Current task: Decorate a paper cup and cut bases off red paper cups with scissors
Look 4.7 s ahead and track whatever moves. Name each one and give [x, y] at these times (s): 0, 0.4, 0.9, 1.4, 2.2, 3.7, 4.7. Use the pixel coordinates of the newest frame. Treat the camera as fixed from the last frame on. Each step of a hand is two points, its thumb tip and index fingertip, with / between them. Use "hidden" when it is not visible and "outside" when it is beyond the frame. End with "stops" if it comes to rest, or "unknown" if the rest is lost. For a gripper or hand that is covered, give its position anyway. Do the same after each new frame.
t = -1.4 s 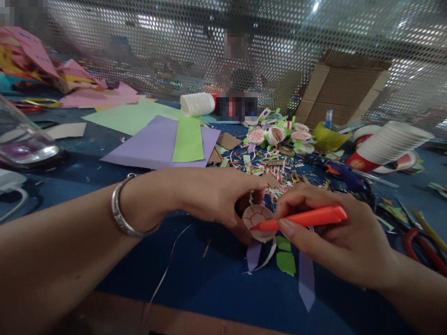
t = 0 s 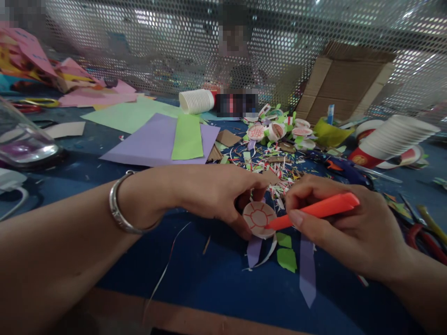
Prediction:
orange-red marker pen: [314, 211] [315, 204] [313, 205] [317, 205] [303, 213] [297, 202] [299, 205]
right hand: [290, 212]/[297, 222] [293, 201]/[298, 215] [294, 206]/[298, 216] [295, 204]/[298, 216] [284, 214]/[288, 224] [279, 206]/[282, 212] [281, 205]/[284, 214]

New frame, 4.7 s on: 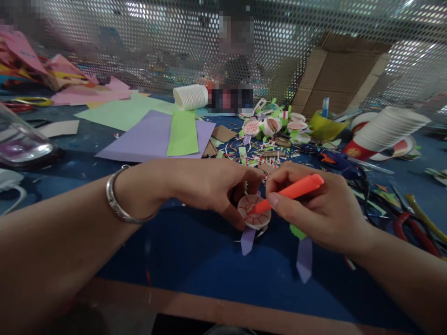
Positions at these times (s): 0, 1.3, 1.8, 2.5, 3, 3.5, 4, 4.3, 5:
orange-red marker pen: [288, 195] [293, 185] [299, 186] [298, 186] [294, 187] [297, 191] [296, 190] [291, 190] [299, 194]
right hand: [272, 195]/[274, 203] [278, 188]/[281, 198] [280, 186]/[282, 196] [279, 187]/[283, 197] [276, 187]/[277, 195] [277, 191]/[281, 200] [278, 190]/[279, 198] [271, 190]/[273, 197] [280, 195]/[283, 204]

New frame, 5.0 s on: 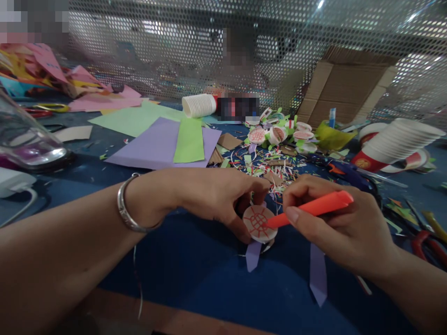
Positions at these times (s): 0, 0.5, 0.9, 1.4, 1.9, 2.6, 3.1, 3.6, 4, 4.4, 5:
orange-red marker pen: [309, 209] [300, 209] [308, 210] [313, 203] [308, 201] [312, 204] [311, 210] [310, 214] [309, 215] [303, 213] [299, 213]
left hand: [251, 247]/[260, 214] [255, 247]/[260, 214] [251, 248]/[260, 215] [252, 252]/[261, 215] [250, 253]/[260, 215] [249, 255]/[261, 216] [250, 254]/[261, 215] [246, 253]/[261, 216] [248, 253]/[262, 218] [246, 250]/[265, 217] [249, 250]/[270, 216]
right hand: [289, 209]/[292, 219] [279, 210]/[281, 217] [288, 209]/[292, 220] [293, 200]/[295, 210] [290, 200]/[292, 210] [293, 204]/[295, 213] [292, 210]/[297, 219] [292, 212]/[295, 224] [291, 213]/[295, 228] [285, 214]/[286, 225] [282, 211]/[283, 221]

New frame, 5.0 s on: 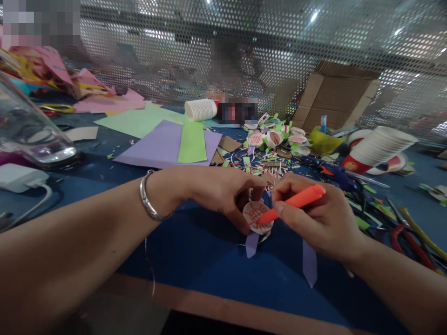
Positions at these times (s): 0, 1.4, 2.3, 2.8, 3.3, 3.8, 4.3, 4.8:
orange-red marker pen: [292, 204] [283, 201] [282, 198] [284, 196] [295, 195] [293, 196] [294, 198] [284, 203]
left hand: [249, 238]/[268, 209] [253, 239]/[257, 212] [259, 239]/[256, 210] [253, 239]/[259, 211] stops
right hand: [278, 203]/[279, 212] [268, 202]/[270, 209] [268, 199]/[269, 203] [271, 197]/[271, 202] [279, 194]/[277, 201] [277, 196]/[276, 202] [276, 197]/[275, 203] [265, 206]/[266, 209]

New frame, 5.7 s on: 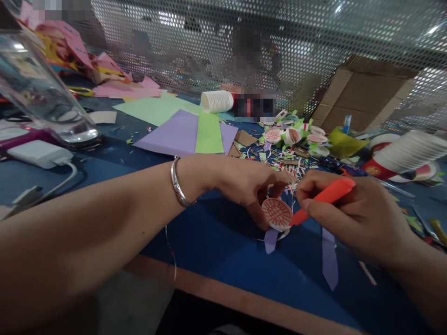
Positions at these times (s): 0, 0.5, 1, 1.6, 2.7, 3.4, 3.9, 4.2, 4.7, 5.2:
round paper cup base with red pattern and purple tail: [277, 215] [278, 215] [279, 214] [278, 215] [278, 215] [278, 215] [278, 215] [279, 215] [278, 215] [279, 182]
orange-red marker pen: [322, 202] [303, 193] [311, 198] [313, 190] [335, 202] [315, 202] [312, 192] [314, 189] [327, 185] [370, 168]
left hand: [264, 234]/[282, 207] [272, 234]/[274, 208] [275, 233]/[276, 206] [273, 233]/[275, 205] [271, 235]/[277, 206] [274, 233]/[282, 209] [272, 231]/[276, 206] [273, 233]/[275, 205] [272, 232]/[283, 205] [273, 195]/[279, 170]
right hand: [306, 200]/[312, 213] [288, 193]/[290, 201] [296, 197]/[298, 206] [298, 190]/[298, 198] [313, 201]/[319, 213] [298, 202]/[301, 213] [294, 194]/[298, 203] [297, 189]/[298, 196] [306, 182]/[306, 188] [341, 166]/[331, 160]

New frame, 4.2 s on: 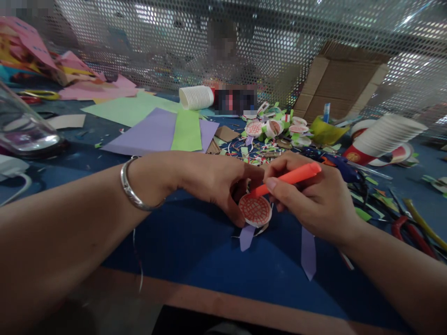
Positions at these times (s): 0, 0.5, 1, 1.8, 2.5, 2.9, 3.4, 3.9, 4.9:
round paper cup base with red pattern and purple tail: [255, 211] [255, 211] [254, 176] [262, 157] [253, 132] [255, 142] [268, 192] [256, 206] [256, 206]
orange-red marker pen: [285, 181] [296, 176] [334, 154] [313, 159] [262, 188] [247, 200] stops
left hand: [246, 231]/[251, 201] [245, 229]/[259, 200] [247, 190]/[253, 164] [264, 159]/[262, 148] [254, 127]/[251, 124] [258, 136]/[253, 124] [274, 184]/[273, 166] [266, 182]/[247, 188] [246, 176]/[233, 175]
right hand: [269, 182]/[269, 189] [277, 175]/[276, 181] [308, 155]/[300, 150] [291, 167]/[286, 159] [273, 192]/[252, 177] [292, 168]/[282, 164] [294, 169]/[295, 177] [304, 195]/[315, 203] [303, 200]/[308, 201]

